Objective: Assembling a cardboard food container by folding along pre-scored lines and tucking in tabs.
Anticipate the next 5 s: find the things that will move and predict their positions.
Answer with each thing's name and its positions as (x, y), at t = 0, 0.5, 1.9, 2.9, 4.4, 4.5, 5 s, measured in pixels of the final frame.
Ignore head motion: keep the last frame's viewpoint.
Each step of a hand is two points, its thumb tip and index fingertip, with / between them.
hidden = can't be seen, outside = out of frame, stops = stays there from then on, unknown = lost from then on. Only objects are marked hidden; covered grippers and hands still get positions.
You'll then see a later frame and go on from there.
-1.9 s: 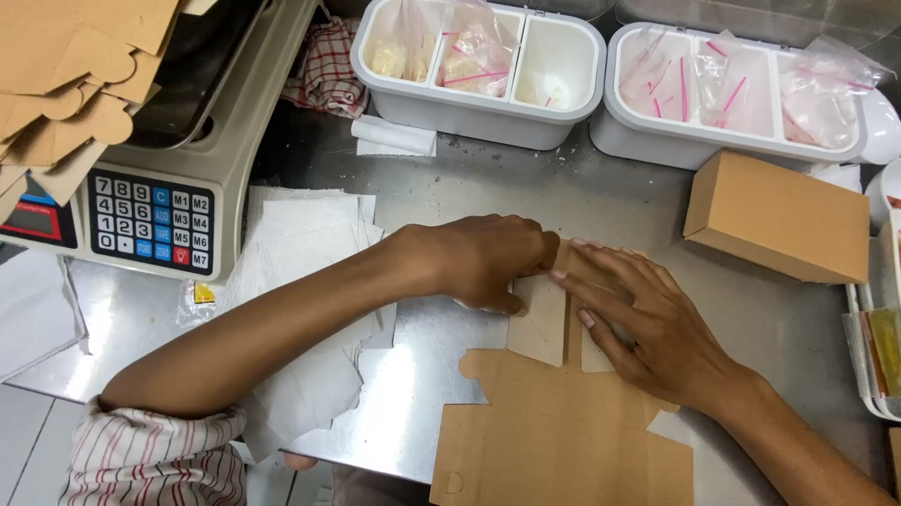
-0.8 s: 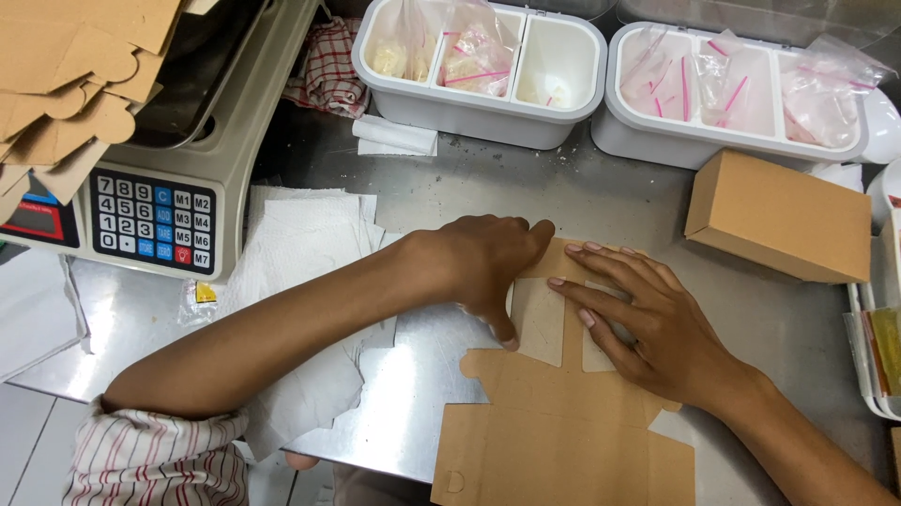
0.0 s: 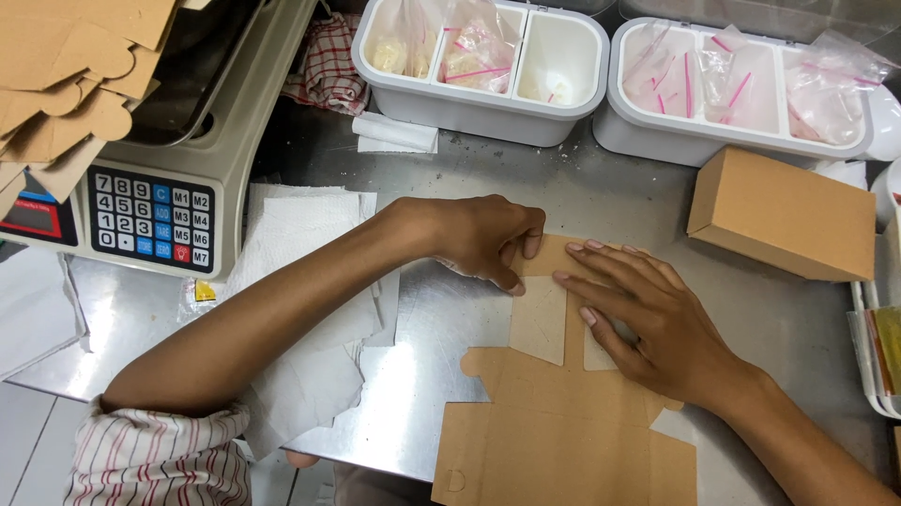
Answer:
left hand: (518, 296)/(520, 260) (519, 282)/(521, 258) (515, 342)/(520, 260) (516, 343)/(519, 260) (517, 319)/(521, 260) (517, 320)/(521, 261) (521, 280)/(522, 258)
right hand: (588, 311)/(557, 276) (583, 312)/(560, 287) (701, 289)/(696, 255) (697, 228)/(671, 237) (640, 293)/(622, 275) (645, 298)/(618, 289) (627, 307)/(596, 306)

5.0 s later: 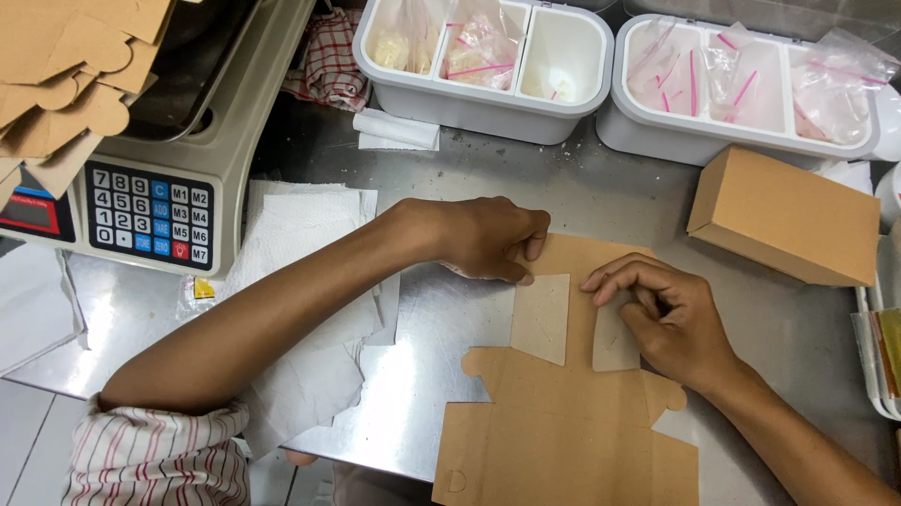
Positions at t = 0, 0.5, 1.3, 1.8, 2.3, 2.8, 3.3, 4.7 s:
left hand: (522, 278)/(524, 257) (520, 318)/(524, 260) (512, 318)/(529, 257) (519, 278)/(527, 259) (516, 306)/(527, 257) (511, 321)/(527, 259) (511, 322)/(525, 258) (519, 297)/(523, 262)

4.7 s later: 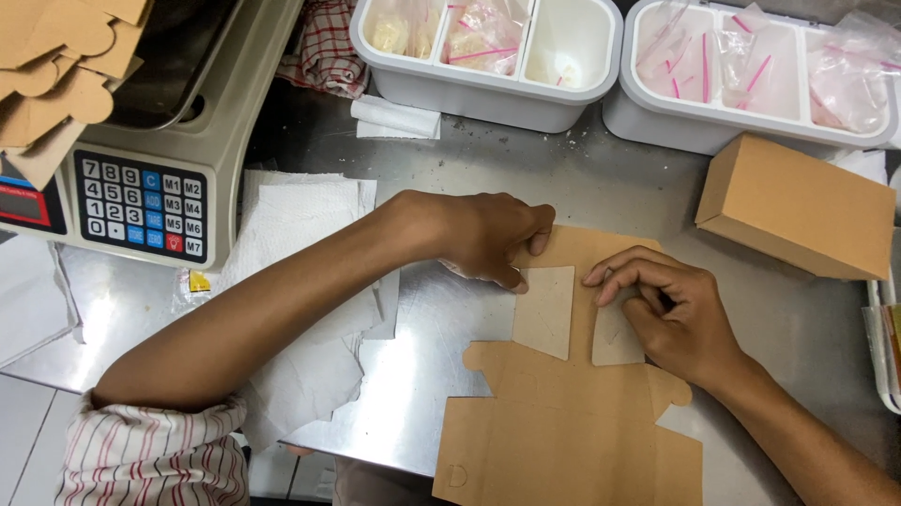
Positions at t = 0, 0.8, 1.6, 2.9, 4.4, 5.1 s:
flat brown cardboard box blank: (573, 391) (577, 396) (583, 414) (546, 258) (494, 331) (485, 332)
left hand: (520, 291)/(524, 256) (523, 272)/(526, 252) (580, 375)/(539, 263) (414, 241)/(563, 214) (564, 314)/(551, 263) (564, 337)/(545, 276)
right hand: (635, 296)/(604, 311) (633, 294)/(610, 300) (657, 282)/(640, 276) (757, 293)/(732, 291) (611, 315)/(604, 271) (588, 369)/(603, 238)

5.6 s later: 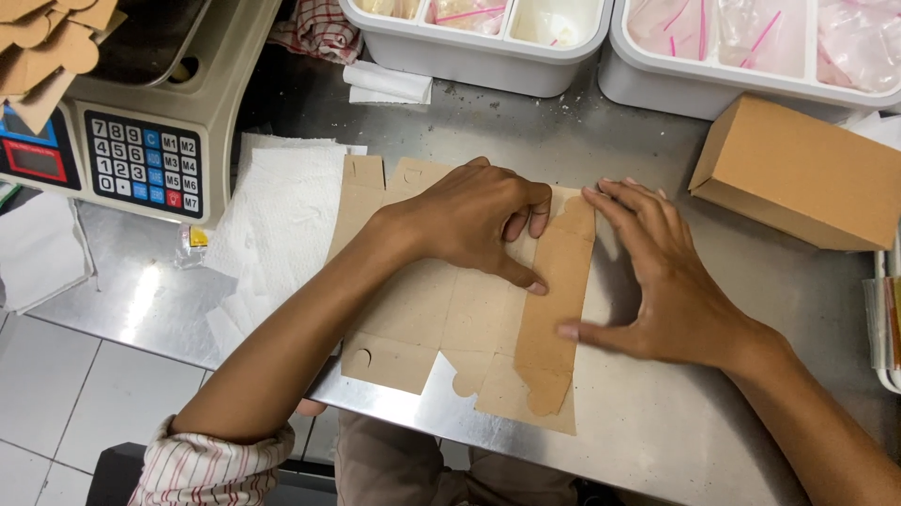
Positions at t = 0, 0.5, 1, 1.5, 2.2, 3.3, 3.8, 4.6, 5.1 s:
right hand: (563, 338)/(585, 192) (590, 250)/(600, 187) (562, 324)/(586, 194) (560, 365)/(587, 190) (588, 251)/(600, 188) (564, 366)/(580, 199) (568, 316)/(590, 188) (594, 245)/(603, 188) (573, 321)/(596, 189)

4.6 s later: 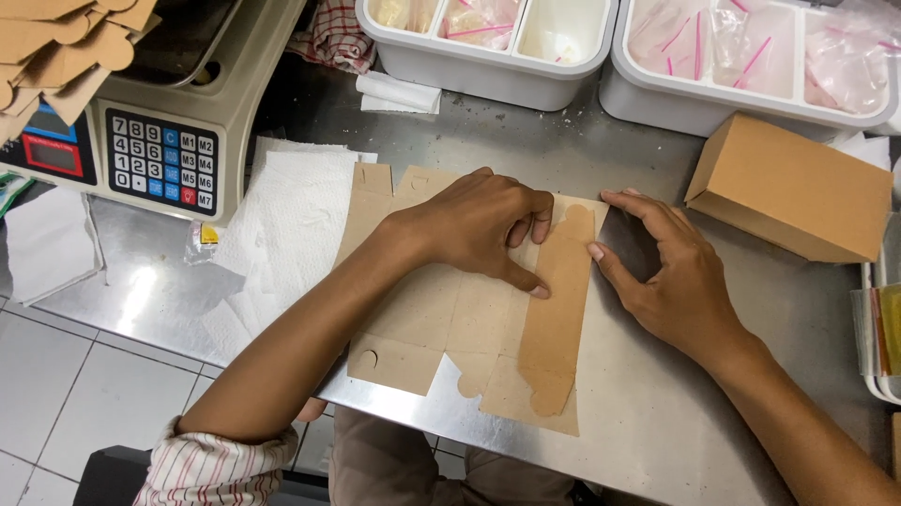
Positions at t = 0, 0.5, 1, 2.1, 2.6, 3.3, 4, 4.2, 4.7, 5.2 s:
flat brown cardboard box blank: (469, 295) (468, 294) (468, 295) (467, 295) (466, 295) (465, 296) (504, 277) (506, 250) (578, 187) (474, 282)
left hand: (542, 303)/(528, 245) (541, 303)/(529, 243) (541, 305)/(529, 244) (543, 305)/(528, 245) (543, 305)/(529, 244) (520, 286)/(531, 201) (504, 272)/(513, 174) (494, 200)/(511, 120) (552, 180)/(515, 227) (556, 344)/(547, 280)
right hand: (595, 251)/(605, 197) (575, 324)/(599, 197) (566, 376)/(589, 202) (590, 254)/(602, 205) (557, 348)/(586, 203) (575, 294)/(603, 208) (671, 241)/(688, 174) (716, 233)/(732, 190) (718, 383)/(742, 282) (617, 309)/(598, 348)

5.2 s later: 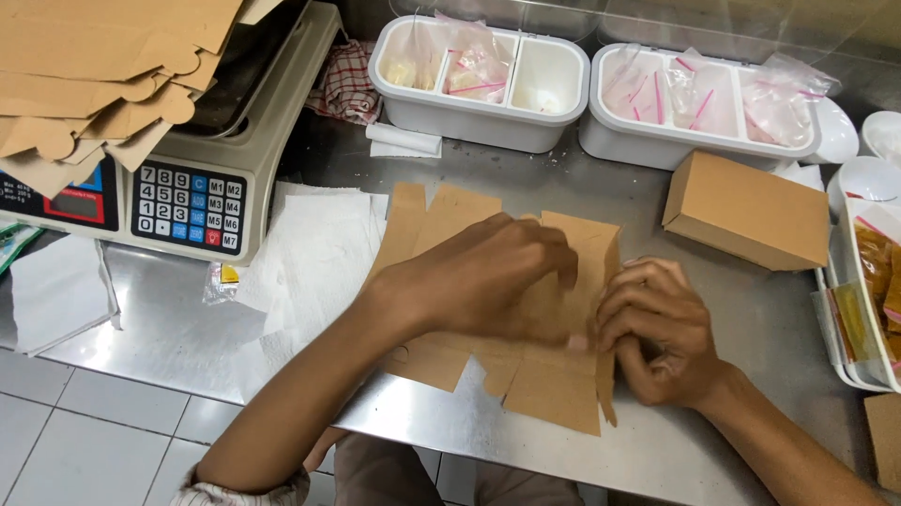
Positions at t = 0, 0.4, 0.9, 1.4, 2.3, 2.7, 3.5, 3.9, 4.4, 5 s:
flat brown cardboard box blank: (493, 302) (487, 296) (497, 287) (483, 286) (468, 291) (470, 286) (472, 291) stops
left hand: (576, 350)/(559, 296) (566, 266)/(585, 245) (609, 220)/(609, 197) (592, 310)/(594, 268) (591, 259)/(586, 257) (584, 266)/(587, 259) (588, 270)/(589, 264) (590, 281)/(592, 274) stops
right hand: (622, 317)/(609, 354) (592, 309)/(583, 287) (604, 287)/(605, 257) (606, 283)/(608, 261) (571, 361)/(594, 224) (573, 338)/(594, 224) (602, 280)/(597, 231) (587, 316)/(581, 242) (567, 372)/(588, 236) (583, 333)/(584, 242)

